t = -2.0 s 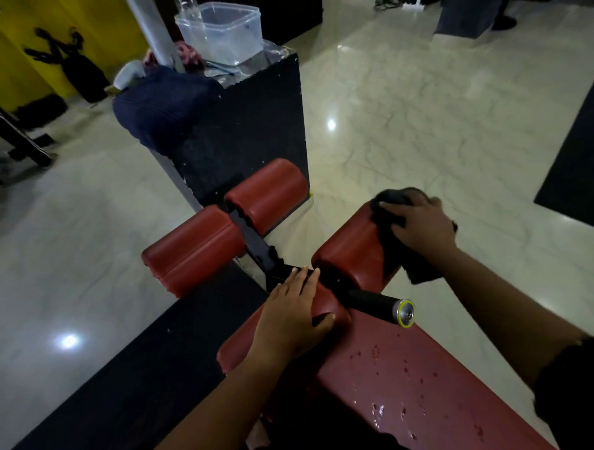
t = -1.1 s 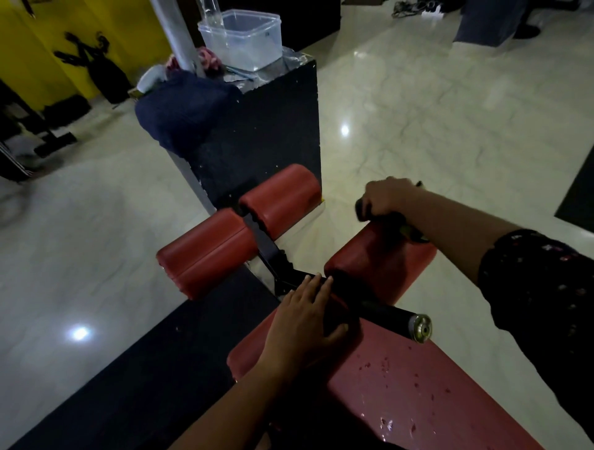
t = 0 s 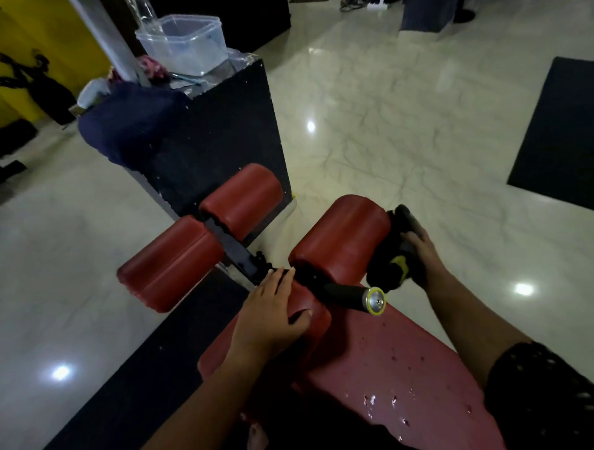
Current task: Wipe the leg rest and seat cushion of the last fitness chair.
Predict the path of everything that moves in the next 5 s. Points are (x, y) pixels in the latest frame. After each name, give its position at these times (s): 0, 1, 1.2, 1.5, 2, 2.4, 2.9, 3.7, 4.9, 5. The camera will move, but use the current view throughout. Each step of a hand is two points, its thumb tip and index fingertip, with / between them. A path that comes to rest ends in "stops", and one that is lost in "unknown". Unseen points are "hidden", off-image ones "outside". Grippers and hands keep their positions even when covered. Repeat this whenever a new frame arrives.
dark grey and yellow cloth: (394, 252) (373, 344) (380, 339) (367, 374) (385, 448) (344, 396) (318, 363) (315, 378) (333, 396) (344, 374)
left hand: (310, 307)/(291, 260) (310, 311)/(286, 266) (311, 315)/(286, 267) (308, 315)/(287, 269) (300, 341)/(289, 283) (304, 342)/(289, 281) (304, 335)/(289, 278) stops
right hand: (395, 241)/(398, 223) (368, 330)/(349, 302) (372, 307)/(364, 299) (360, 345)/(343, 316) (365, 416)/(358, 378) (324, 377)/(331, 337) (277, 382)/(307, 333) (329, 389)/(297, 381) (355, 419)/(322, 409) (364, 384)/(337, 374)

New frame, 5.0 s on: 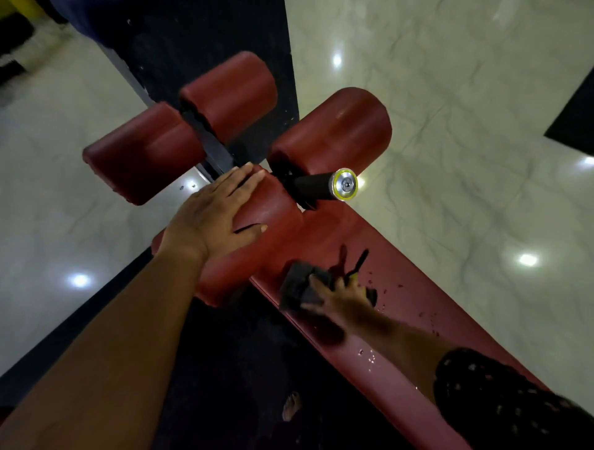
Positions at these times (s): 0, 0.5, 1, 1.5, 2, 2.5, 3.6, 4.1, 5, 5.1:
dark grey and yellow cloth: (316, 288) (370, 243) (314, 322) (399, 257) (334, 330) (391, 269) (382, 325) (432, 302) (375, 369) (375, 368)
left hand: (264, 226)/(258, 169) (264, 226)/(258, 168) (262, 224)/(257, 167) (261, 222)/(258, 165) (259, 222)/(268, 176) (262, 235)/(271, 210) (265, 229)/(274, 207) (263, 228)/(274, 206) (301, 313)/(308, 294) (333, 352)/(346, 338)
right hand: (334, 299)/(309, 287) (355, 269)/(357, 232) (332, 354)/(298, 329) (396, 281)/(386, 248) (337, 395)/(316, 346) (397, 290)/(374, 271) (407, 345)/(378, 323) (412, 324)/(425, 287) (353, 397)/(369, 352) (361, 397)/(371, 353)

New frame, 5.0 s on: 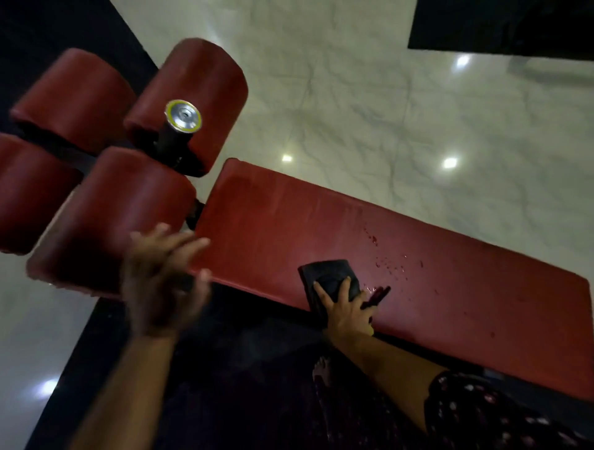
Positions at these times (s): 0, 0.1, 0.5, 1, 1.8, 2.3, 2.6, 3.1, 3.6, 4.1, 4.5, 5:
dark grey and yellow cloth: (332, 289) (332, 289) (333, 292) (364, 232) (374, 328) (386, 216) (398, 252) (403, 310) (413, 225) (420, 287) (422, 323) (446, 301)
left hand: (220, 263)/(222, 244) (275, 287)/(283, 270) (302, 238)/(304, 221) (305, 226)/(306, 205) (305, 225)/(306, 205) (305, 226)/(306, 205) (305, 225)/(306, 205) (305, 225)/(306, 204) (305, 225)/(306, 205) (308, 227)/(307, 207) (383, 248)/(385, 227) (403, 258)/(405, 235)
right hand: (326, 324)/(319, 278) (333, 320)/(321, 278) (341, 350)/(323, 294) (370, 247)/(353, 220) (369, 379)/(369, 322) (383, 235)/(378, 206) (387, 276)/(390, 243) (393, 339)/(398, 299) (406, 248)/(409, 218) (411, 309)/(416, 275) (405, 350)/(416, 315) (437, 322)/(440, 290)

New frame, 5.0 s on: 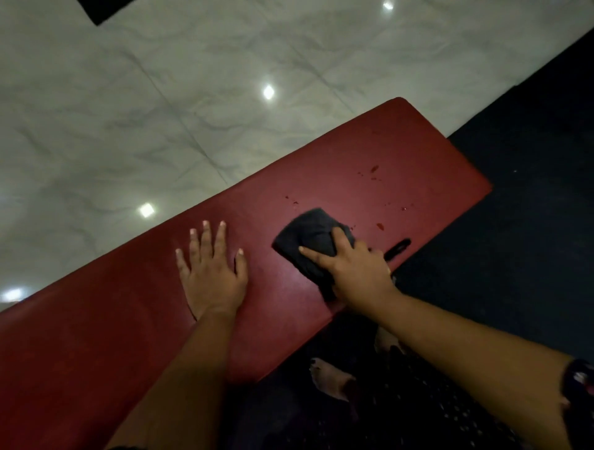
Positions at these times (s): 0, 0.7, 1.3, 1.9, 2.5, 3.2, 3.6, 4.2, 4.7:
dark grey and yellow cloth: (316, 246) (317, 220) (349, 224) (326, 163) (398, 216) (371, 152) (437, 222) (370, 114) (450, 197)
left hand: (237, 251)/(217, 223) (238, 251)/(217, 226) (274, 212)/(258, 188) (274, 213)/(259, 189) (303, 190)/(282, 160) (316, 193)/(297, 167) (345, 167)/(331, 139) (347, 169)/(332, 147) (348, 171)/(332, 146)
right hand: (329, 274)/(300, 242) (323, 248)/(300, 212) (359, 253)/(335, 216) (331, 193)/(314, 158) (403, 250)/(388, 208) (376, 186)/(360, 150) (448, 260)/(429, 215) (379, 142)/(363, 112) (453, 236)/(438, 191)

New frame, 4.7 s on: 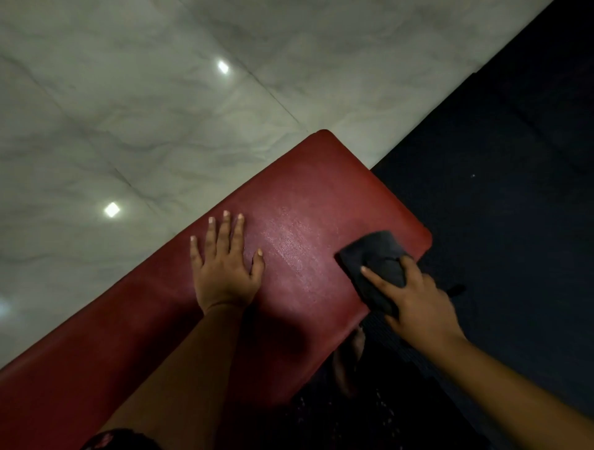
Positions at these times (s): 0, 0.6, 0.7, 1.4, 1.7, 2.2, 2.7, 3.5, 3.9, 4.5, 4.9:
dark grey and yellow cloth: (379, 269) (304, 145) (311, 139) (412, 226) (408, 268) (280, 350) outside outside outside outside outside
left hand: (254, 249)/(234, 216) (255, 250)/(232, 217) (254, 249)/(232, 217) (255, 250)/(233, 217) (248, 276)/(235, 239) (77, 431)/(52, 386) outside outside outside outside outside
right hand: (384, 317)/(363, 265) (319, 175)/(294, 140) (323, 169)/(305, 131) (399, 258)/(400, 211) (380, 293)/(392, 248) (293, 381)/(262, 336) outside outside outside outside outside

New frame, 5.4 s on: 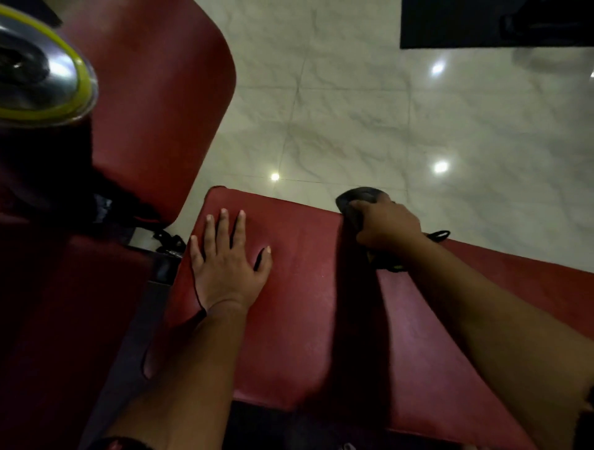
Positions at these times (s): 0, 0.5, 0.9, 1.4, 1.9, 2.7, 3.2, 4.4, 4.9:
dark grey and yellow cloth: (365, 218) (399, 226) (428, 227) (508, 251) (531, 257) outside outside outside outside
left hand: (264, 246)/(235, 213) (264, 247)/(235, 214) (352, 251)/(339, 212) (450, 277)/(425, 239) (453, 276)/(426, 242) (577, 313)/(560, 276) (576, 313)/(555, 277) outside outside
right hand: (360, 233)/(351, 202) (409, 244)/(388, 215) (434, 252)/(417, 220) (519, 274)/(493, 243) (550, 280)/(528, 246) outside/(593, 262) outside outside outside

